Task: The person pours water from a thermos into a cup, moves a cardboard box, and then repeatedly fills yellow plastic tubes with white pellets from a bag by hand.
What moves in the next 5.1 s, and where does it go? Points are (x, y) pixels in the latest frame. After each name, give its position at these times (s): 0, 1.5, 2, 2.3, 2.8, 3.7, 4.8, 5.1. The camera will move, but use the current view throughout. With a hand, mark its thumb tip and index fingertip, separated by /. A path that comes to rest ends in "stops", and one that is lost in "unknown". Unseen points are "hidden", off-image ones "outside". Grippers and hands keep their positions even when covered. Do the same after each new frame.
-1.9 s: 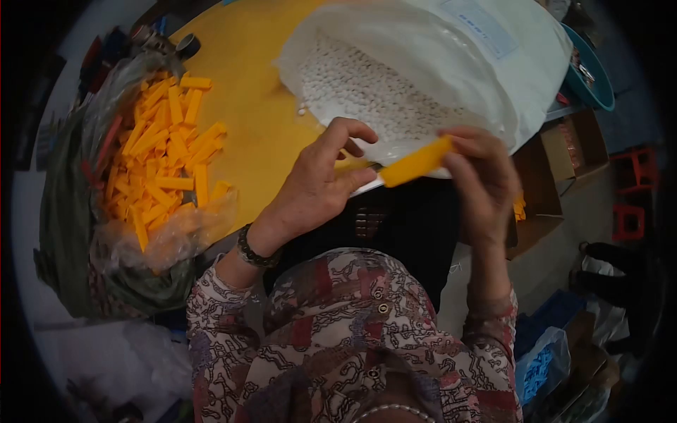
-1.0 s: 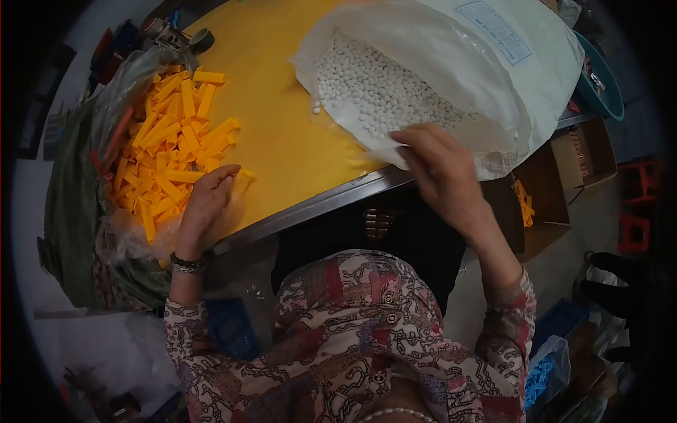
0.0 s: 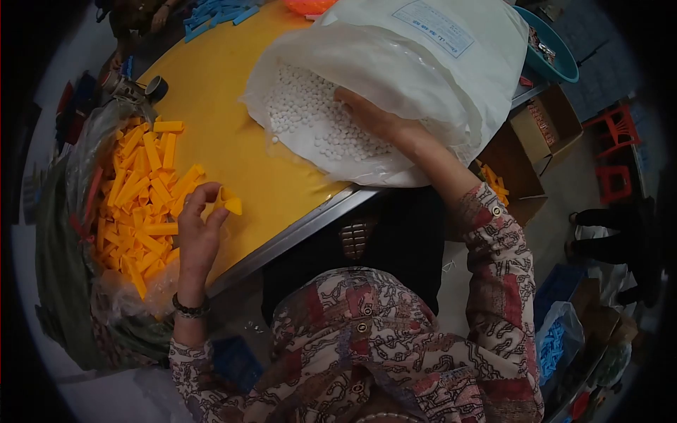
yellow plastic tube: (224, 206) (331, 109) (327, 114) (325, 115) (322, 119) (317, 119) stops
left hand: (225, 207)/(221, 193) (332, 117)/(333, 99) (332, 125)/(326, 107) (331, 128)/(325, 111) (330, 130)/(324, 108) (323, 136)/(323, 111) stops
right hand: (349, 101)/(344, 91) (348, 104)/(344, 85) (337, 81)/(332, 77) (339, 72)/(334, 69) (342, 73)/(334, 68) (334, 89)/(324, 87) (322, 111)/(311, 106) (324, 111)/(313, 104)

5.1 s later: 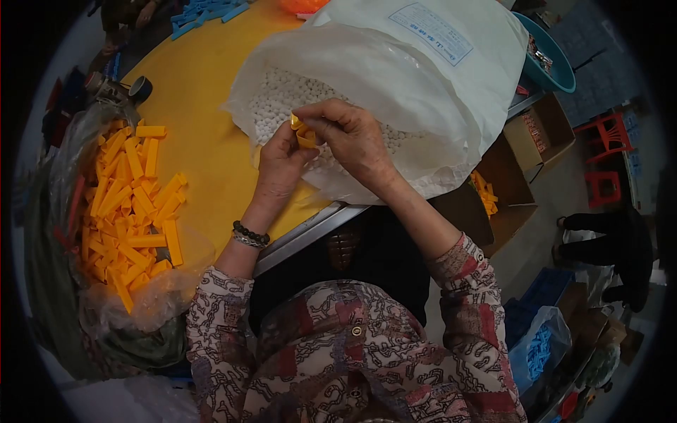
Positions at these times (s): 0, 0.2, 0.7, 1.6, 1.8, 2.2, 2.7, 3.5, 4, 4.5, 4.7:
yellow plastic tube: (305, 135) (295, 135) (302, 145) (430, 204) (514, 186) hidden hidden hidden hidden hidden hidden
yellow plastic tube: (170, 207) (170, 207) (170, 207) (170, 207) (172, 206) (176, 204) (255, 168) (321, 132) (316, 129) stops
left hand: (313, 149)/(312, 124) (306, 150)/(306, 122) (306, 164)/(311, 138) (299, 213)/(297, 189) (188, 202)/(185, 190) (179, 210)/(171, 194) (251, 149)/(258, 141) (319, 143)/(318, 128) (325, 136)/(326, 112) (322, 136)/(321, 113) (322, 137)/(321, 114)
right hand: (313, 123)/(301, 114) (318, 123)/(309, 114) (314, 144)/(305, 131) (466, 193)/(468, 177) (533, 187)/(531, 180) (531, 192)/(535, 182) (365, 165)/(361, 147) (351, 151)/(350, 123) (340, 119)/(337, 105) (318, 115)/(316, 107) (320, 114)/(320, 104)

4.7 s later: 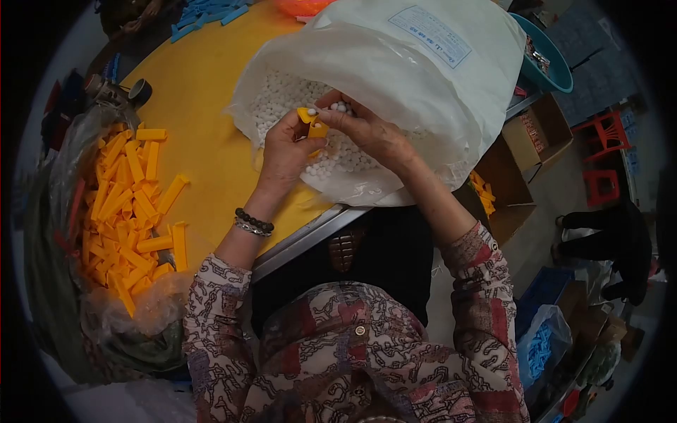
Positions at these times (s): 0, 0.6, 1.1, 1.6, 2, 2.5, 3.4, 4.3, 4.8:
yellow plastic tube: (316, 131) (312, 134) (303, 140) (308, 173) (324, 170) (468, 189) hidden hidden hidden
yellow plastic tube: (179, 247) (179, 247) (179, 247) (179, 247) (179, 247) (179, 247) (246, 176) (330, 128) (323, 129)
left hand: (324, 141)/(322, 118) (318, 144)/(320, 118) (311, 153)/(311, 130) (305, 168)/(320, 154) (321, 173)/(328, 160) (255, 220)/(246, 197) (247, 192)/(240, 173) (324, 135)/(326, 121) (326, 139)/(328, 117)
right hand: (323, 117)/(322, 107) (322, 126)/(314, 115) (334, 123)/(335, 110) (327, 178)/(320, 145) (347, 185)/(346, 157) (493, 189)/(496, 174) (434, 198)/(431, 184) (344, 127)/(342, 108) (336, 118)/(324, 107)

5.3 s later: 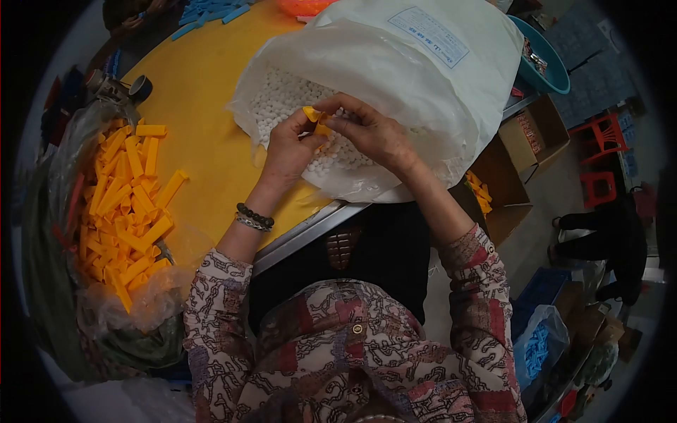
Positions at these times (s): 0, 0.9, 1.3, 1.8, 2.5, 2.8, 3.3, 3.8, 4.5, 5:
yellow plastic tube: (320, 127) (298, 139) (296, 151) (302, 156) (311, 173) (330, 173) (447, 189) hidden hidden hidden
yellow plastic tube: (171, 189) (171, 189) (171, 189) (171, 189) (171, 189) (171, 189) (171, 189) (181, 182) (296, 118) (325, 110)
left hand: (323, 138)/(325, 115) (306, 149)/(309, 126) (304, 163)/(308, 143) (307, 169)/(311, 144) (311, 171)/(324, 160) (330, 170)/(341, 165) (291, 199)/(287, 172) (183, 190)/(173, 180) (287, 132)/(283, 125) (325, 124)/(322, 104)
right hand: (330, 123)/(321, 109) (324, 132)/(321, 123) (324, 138)/(324, 130) (324, 154)/(320, 143) (333, 181)/(328, 153) (354, 186)/(347, 163) (477, 178)/(475, 168) (520, 195)/(523, 187) (356, 103)/(351, 91) (342, 105)/(339, 87)

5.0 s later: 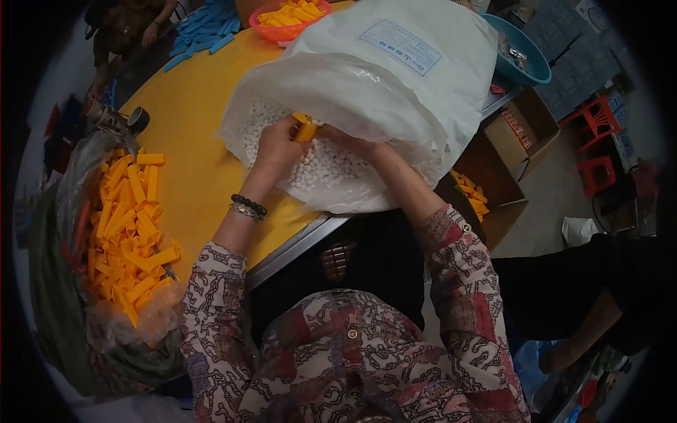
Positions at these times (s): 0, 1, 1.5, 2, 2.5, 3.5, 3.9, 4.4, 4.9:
yellow plastic tube: (306, 130) (303, 150) (302, 152) (300, 153) (278, 156) (295, 185) (319, 181) (500, 200) hidden
yellow plastic tube: hidden hidden hidden hidden hidden hidden hidden (167, 256) (181, 223)
left hand: (307, 144)/(303, 125) (309, 158)/(301, 146) (307, 160)/(299, 146) (307, 165)/(301, 146) (287, 166)/(283, 147) (288, 174)/(309, 172) (314, 185)/(322, 181) (163, 258)/(158, 244) (187, 232)/(174, 220)
right hand: (318, 124)/(314, 107) (313, 115)/(309, 109) (316, 113)/(312, 107) (316, 117)/(310, 112) (313, 129)/(306, 120) (312, 188)/(306, 168) (330, 192)/(330, 174) (513, 193)/(513, 188) (426, 190)/(424, 178)

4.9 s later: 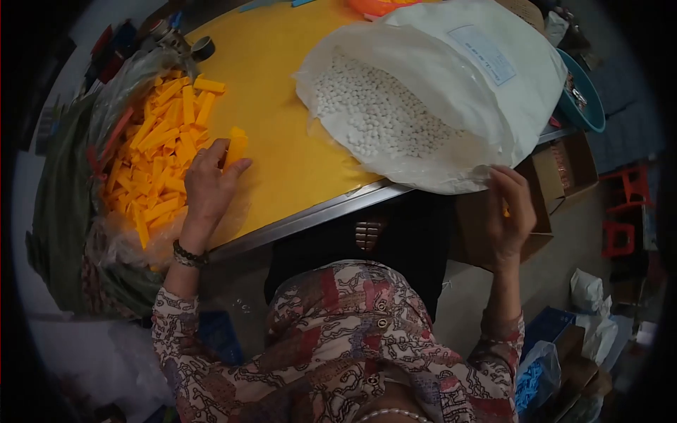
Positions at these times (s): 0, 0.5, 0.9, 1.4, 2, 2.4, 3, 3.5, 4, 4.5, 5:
yellow plastic tube: (235, 149) (360, 119) (379, 113) (376, 109) (371, 112) (368, 115) (367, 116) (361, 120) (366, 133) (398, 157) (537, 231)
left hand: (238, 159)/(227, 144) (356, 132)/(352, 118) (377, 126)/(373, 114) (381, 124)/(380, 109) (377, 127)/(377, 112) (371, 128)/(371, 115) (370, 129)/(373, 117) (363, 133)/(368, 113) (370, 134)/(377, 123) (401, 171)/(395, 143) (207, 159)/(202, 151)
right hand: (490, 184)/(493, 171) (407, 145)/(408, 115) (400, 128)/(400, 106) (394, 100)/(389, 94) (378, 109)/(375, 97) (380, 102)/(371, 95) (382, 103)/(371, 98) (386, 107)/(381, 101) (386, 143)/(381, 118) (424, 155)/(427, 145) (548, 228)/(551, 227)

